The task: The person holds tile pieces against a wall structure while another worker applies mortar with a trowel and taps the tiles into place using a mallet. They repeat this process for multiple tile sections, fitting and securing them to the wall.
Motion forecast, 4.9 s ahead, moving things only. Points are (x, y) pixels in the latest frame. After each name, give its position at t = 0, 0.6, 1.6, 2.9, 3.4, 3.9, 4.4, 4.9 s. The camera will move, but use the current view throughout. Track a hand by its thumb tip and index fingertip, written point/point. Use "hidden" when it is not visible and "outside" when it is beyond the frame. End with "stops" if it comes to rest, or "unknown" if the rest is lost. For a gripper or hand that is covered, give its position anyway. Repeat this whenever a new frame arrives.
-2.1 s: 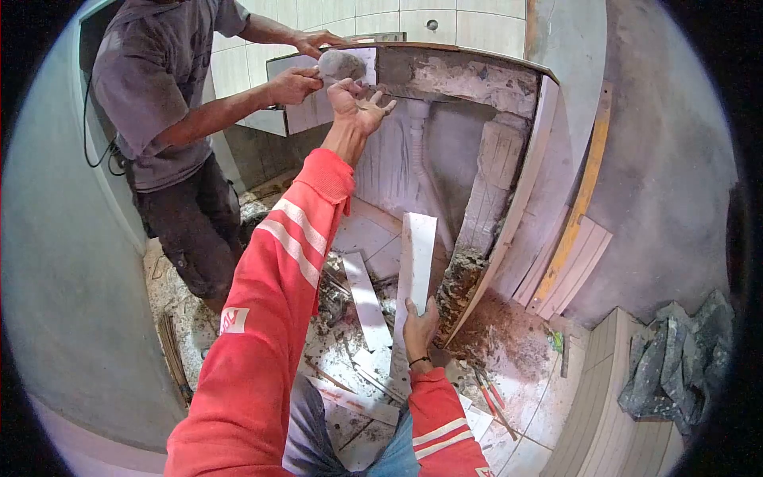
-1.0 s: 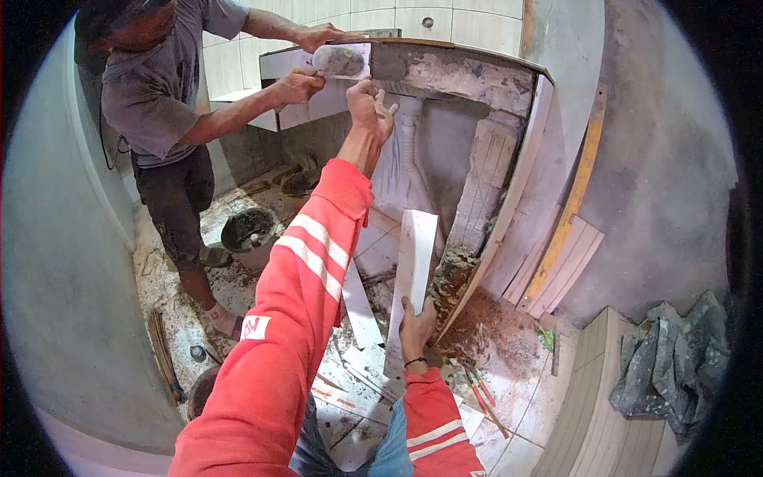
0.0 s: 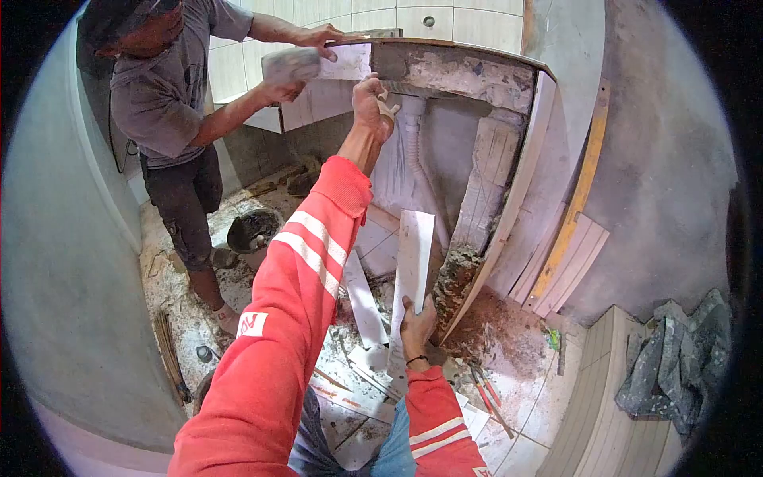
left hand: (380, 80)/(378, 70) (384, 88)/(377, 69) (390, 93)/(386, 70) (394, 91)/(390, 67) stops

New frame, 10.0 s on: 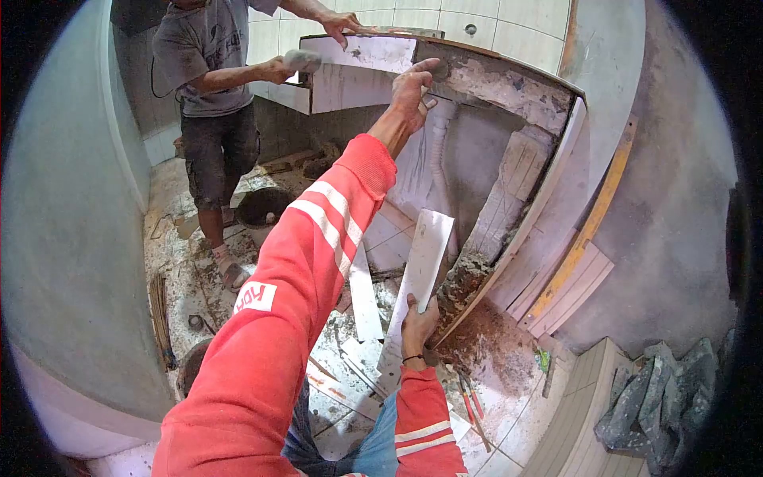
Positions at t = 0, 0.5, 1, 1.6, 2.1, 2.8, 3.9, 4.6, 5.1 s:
long white tile strip: (415, 290) (415, 290) (416, 289) (417, 290) (413, 293) (357, 236) (304, 144) (304, 134) (308, 129)
left hand: (434, 80)/(438, 59) (433, 83)/(437, 65) (433, 84)/(436, 67) (433, 86)/(436, 70) (430, 90)/(434, 83) (292, 291)/(287, 285) (301, 319)/(286, 305) stops
right hand: (411, 295)/(421, 296) (411, 295)/(421, 296) (412, 294)/(424, 295) (412, 295)/(422, 293) (412, 296)/(424, 294) (353, 239)/(362, 236) (298, 138)/(312, 135) (302, 123)/(308, 122) (307, 116)/(313, 114)

